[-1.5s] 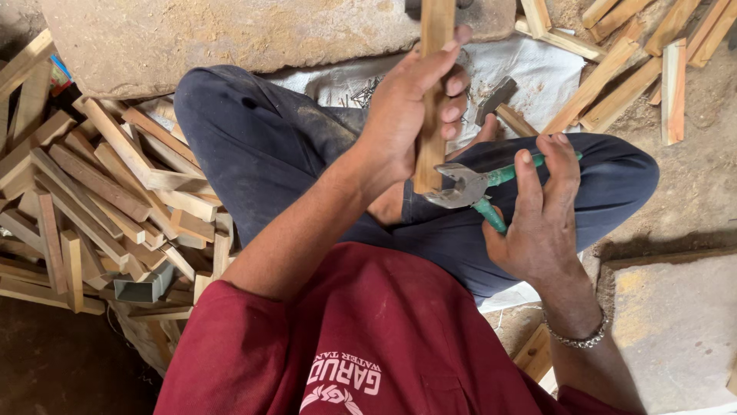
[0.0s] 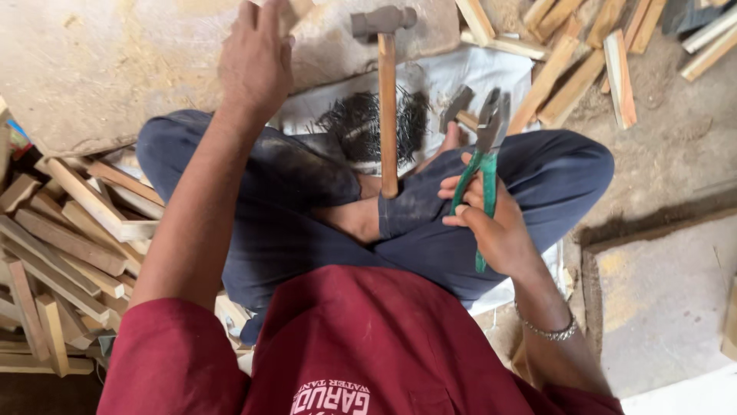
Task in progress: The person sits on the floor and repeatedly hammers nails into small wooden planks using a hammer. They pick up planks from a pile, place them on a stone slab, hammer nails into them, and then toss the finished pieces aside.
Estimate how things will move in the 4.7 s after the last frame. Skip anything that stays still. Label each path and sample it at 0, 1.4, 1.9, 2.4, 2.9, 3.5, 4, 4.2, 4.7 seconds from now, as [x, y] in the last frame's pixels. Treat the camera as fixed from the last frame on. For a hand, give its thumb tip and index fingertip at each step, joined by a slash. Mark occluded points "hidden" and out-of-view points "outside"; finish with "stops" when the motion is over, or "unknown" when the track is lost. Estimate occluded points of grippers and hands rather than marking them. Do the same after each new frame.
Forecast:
short wooden plank: [288, 12] [258, 46] [258, 46] [258, 46] [258, 46] [258, 46] [258, 46] [258, 46] [267, 41]
green-handled pliers: [485, 165] [641, 230] hidden hidden hidden hidden hidden hidden hidden
ball-peen hammer with wooden handle: [387, 92] [387, 92] [387, 92] [387, 92] [394, 83] [357, 66] [385, 79] [371, 76] [364, 100]
small metal nail: hidden hidden hidden hidden hidden hidden [335, 102] [209, 51] hidden
left hand: [286, 48]/[273, 8] [406, 133]/[427, 128] [534, 135]/[552, 122] [361, 136]/[356, 129] [375, 137]/[374, 132] [379, 129]/[371, 123] [338, 104]/[343, 90] [219, 49]/[217, 35] [128, 32]/[131, 33]
right hand: [466, 211]/[469, 160] [594, 232]/[634, 188] [517, 267]/[532, 263] [610, 191]/[631, 188] [394, 136]/[389, 120] [371, 127]/[375, 112] [396, 136]/[411, 105] [381, 113]/[391, 79] [296, 43]/[292, 25]

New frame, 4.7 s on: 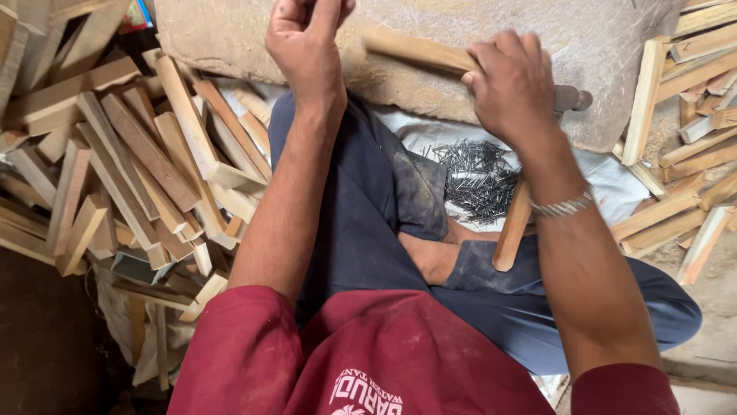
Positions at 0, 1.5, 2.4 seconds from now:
short wooden plank: [435, 55] [463, 42] [403, 37]
ball-peen hammer with wooden handle: [524, 190] [524, 190] [537, 169]
left hand: outside outside [476, 37]/[485, 34]
right hand: [463, 75]/[468, 56] [493, 97]/[500, 74] [504, 217]/[505, 202]

